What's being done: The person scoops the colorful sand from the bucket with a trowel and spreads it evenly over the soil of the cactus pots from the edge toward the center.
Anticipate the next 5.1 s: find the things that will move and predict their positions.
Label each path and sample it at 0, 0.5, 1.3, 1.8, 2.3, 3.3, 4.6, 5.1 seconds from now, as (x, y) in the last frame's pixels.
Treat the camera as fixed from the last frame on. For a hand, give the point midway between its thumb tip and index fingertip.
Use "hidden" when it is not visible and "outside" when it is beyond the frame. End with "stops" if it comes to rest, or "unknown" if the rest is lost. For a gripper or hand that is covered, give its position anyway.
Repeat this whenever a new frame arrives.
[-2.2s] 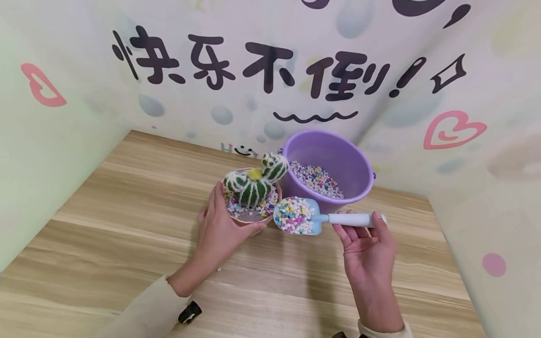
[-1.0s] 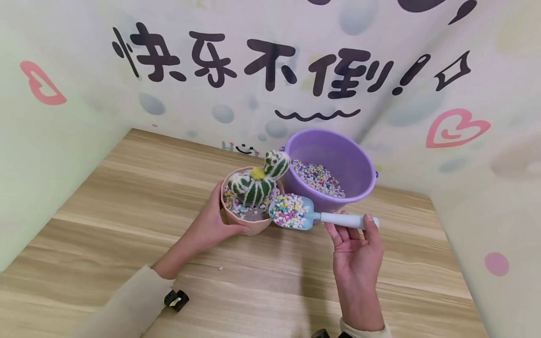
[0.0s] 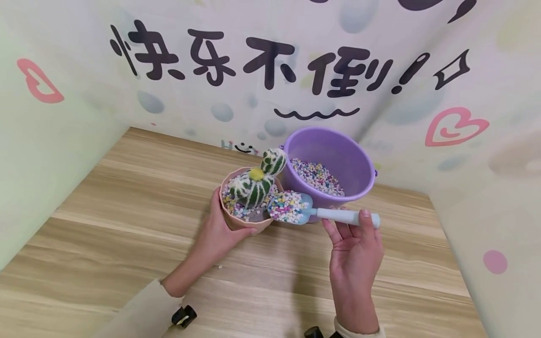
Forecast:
light blue trowel: (315, 212) (313, 210) (316, 208) (317, 208) (315, 208) (313, 207) (304, 204) (299, 204)
right hand: (361, 212) (357, 207) (361, 205) (361, 202) (361, 202) (356, 198) (342, 190) (337, 188)

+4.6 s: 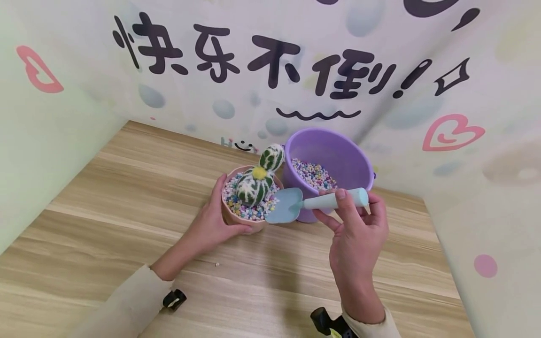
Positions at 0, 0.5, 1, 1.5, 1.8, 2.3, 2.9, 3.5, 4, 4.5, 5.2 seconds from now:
light blue trowel: (306, 204) (302, 203) (311, 196) (343, 163) (353, 151) (357, 144) (349, 145) (328, 147) (325, 148) (325, 152) (333, 151)
right hand: (344, 190) (340, 189) (354, 179) (390, 138) (401, 127) (390, 118) (372, 120) (347, 124) (339, 129) (342, 130) (360, 127)

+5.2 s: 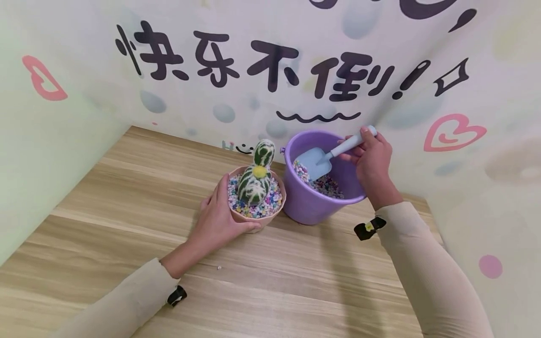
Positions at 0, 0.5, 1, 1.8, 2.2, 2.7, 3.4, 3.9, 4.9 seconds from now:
light blue trowel: (333, 153) (340, 147) (350, 146) (356, 163) (349, 181) (338, 192) (326, 195) (322, 194) (319, 187)
right hand: (360, 128) (372, 127) (388, 132) (399, 148) (392, 166) (382, 178) (370, 183) (366, 183) (359, 171)

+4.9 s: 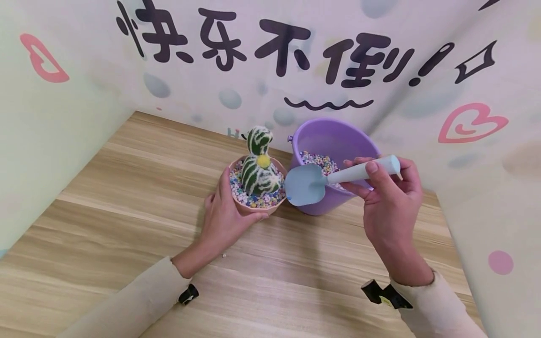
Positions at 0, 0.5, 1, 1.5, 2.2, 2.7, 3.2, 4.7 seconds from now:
light blue trowel: (330, 179) (324, 169) (325, 159) (348, 133) (363, 125) (357, 131) (341, 141) (343, 145)
potted cactus with yellow flower: (259, 182) (259, 182) (259, 182) (260, 174) (261, 165) (263, 157) (263, 152) (265, 149)
left hand: (249, 189) (249, 189) (249, 189) (250, 183) (254, 172) (258, 166) (259, 162) (260, 150)
right hand: (373, 163) (365, 154) (366, 141) (396, 103) (404, 95) (384, 94) (359, 104) (367, 119)

